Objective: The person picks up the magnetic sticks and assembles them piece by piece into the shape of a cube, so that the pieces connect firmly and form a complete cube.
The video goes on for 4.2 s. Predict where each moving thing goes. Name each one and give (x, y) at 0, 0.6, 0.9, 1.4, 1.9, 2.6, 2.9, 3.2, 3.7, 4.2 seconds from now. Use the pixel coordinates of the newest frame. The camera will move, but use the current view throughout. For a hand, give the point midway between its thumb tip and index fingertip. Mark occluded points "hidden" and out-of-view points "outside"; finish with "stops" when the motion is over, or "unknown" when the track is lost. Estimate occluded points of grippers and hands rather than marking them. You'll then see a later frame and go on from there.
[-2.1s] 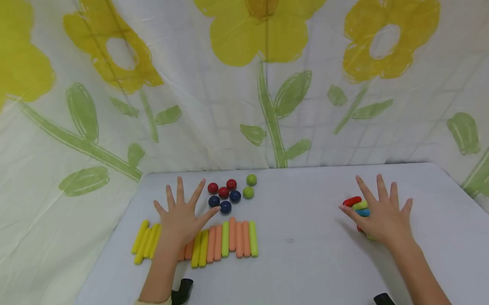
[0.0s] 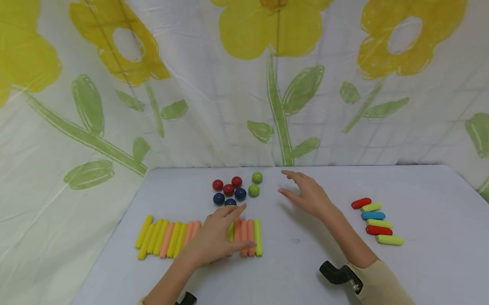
long lime green magnetic stick: (258, 238) (258, 238) (258, 238) (259, 237) (259, 237) (264, 238) (273, 238) (283, 242) (282, 242) (280, 230)
green magnetic ball: (254, 191) (254, 191) (254, 191) (254, 191) (254, 191) (263, 190) (274, 190) (283, 193) stops
left hand: (247, 224) (257, 230) (258, 233) (258, 237) (260, 236) (267, 237) (275, 237) (284, 241) (284, 242) (281, 229)
right hand: (278, 182) (268, 189) (264, 190) (257, 190) (252, 190) (262, 191) (272, 190) (283, 194) stops

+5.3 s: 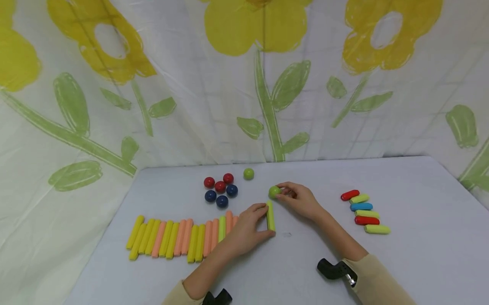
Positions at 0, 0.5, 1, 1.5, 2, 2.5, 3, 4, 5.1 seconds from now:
dark blue magnetic ball: (222, 202) (222, 202) (222, 202) (222, 202) (222, 202) (222, 202) (223, 200) (237, 202) (271, 237)
left hand: (269, 220) (269, 219) (269, 220) (270, 220) (269, 218) (236, 198) (224, 200) (234, 202) (271, 239)

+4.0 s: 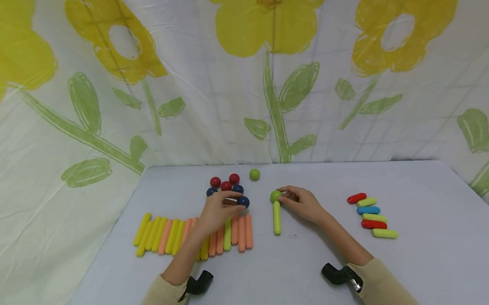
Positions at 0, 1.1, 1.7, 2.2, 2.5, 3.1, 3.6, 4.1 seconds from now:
long lime green magnetic stick: (277, 218) (277, 217) (276, 217) (276, 217) (276, 217) (276, 218) (280, 217) (294, 219)
green magnetic ball: (276, 197) (276, 196) (275, 196) (275, 197) (274, 197) (274, 197) (280, 197) (291, 198)
dark blue magnetic ball: (243, 202) (277, 238) (277, 240) (276, 240) (277, 240) (279, 239) (280, 239) (297, 242)
left hand: (240, 202) (277, 240) (277, 243) (276, 241) (276, 242) (278, 241) (280, 240) (295, 241)
right hand: (275, 195) (273, 196) (272, 197) (273, 198) (273, 198) (272, 198) (277, 199) (288, 200)

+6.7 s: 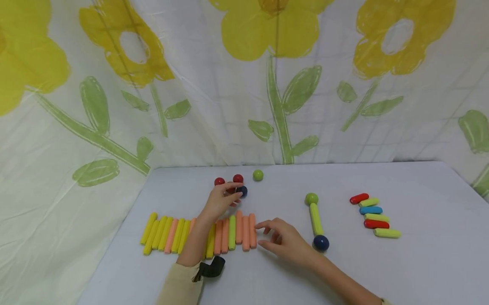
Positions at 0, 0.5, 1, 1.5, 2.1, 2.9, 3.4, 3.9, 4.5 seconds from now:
dark blue magnetic ball: (242, 191) (244, 197) (245, 198) (245, 198) (246, 197) (247, 197) (257, 206) (267, 221) (269, 228)
long pink magnetic stick: (252, 230) (252, 230) (252, 230) (260, 228) (262, 225) (274, 224) (288, 223) (291, 228) (296, 234)
left hand: (239, 190) (241, 193) (244, 196) (243, 195) (244, 195) (244, 194) (256, 206) (266, 219) (269, 228)
right hand: (254, 236) (251, 241) (251, 241) (257, 239) (260, 230) (275, 229) (290, 230) (294, 234) (300, 237)

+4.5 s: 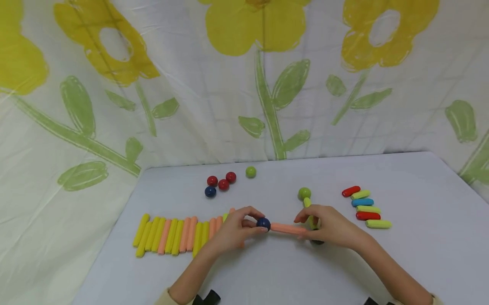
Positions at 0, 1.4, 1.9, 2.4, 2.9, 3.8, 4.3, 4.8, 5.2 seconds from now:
dark blue magnetic ball: (263, 225) (266, 238) stops
long pink magnetic stick: (234, 232) (234, 232) (234, 232) (234, 232) (238, 234) (245, 213) (252, 207) (255, 215) (256, 211)
left hand: (262, 225) (265, 240) (257, 229) (238, 214) (239, 228) (247, 212) (251, 206) stops
right hand: (293, 233) (310, 236) (310, 235) (310, 236) (310, 236) (303, 210) (275, 178) (256, 170) (249, 170)

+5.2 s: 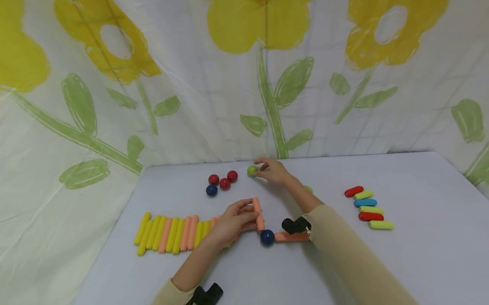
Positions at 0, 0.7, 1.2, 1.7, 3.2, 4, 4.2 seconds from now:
long pink magnetic stick: (258, 214) (262, 211) (263, 211) (265, 211) stops
green magnetic ball: (252, 171) (253, 170) (258, 177) (265, 187) (266, 193) stops
left hand: (253, 206) (258, 206) (259, 207) (262, 209) (263, 215) (240, 216) (235, 217)
right hand: (251, 169) (251, 170) (256, 178) (263, 187) (266, 191) (301, 203) (309, 210)

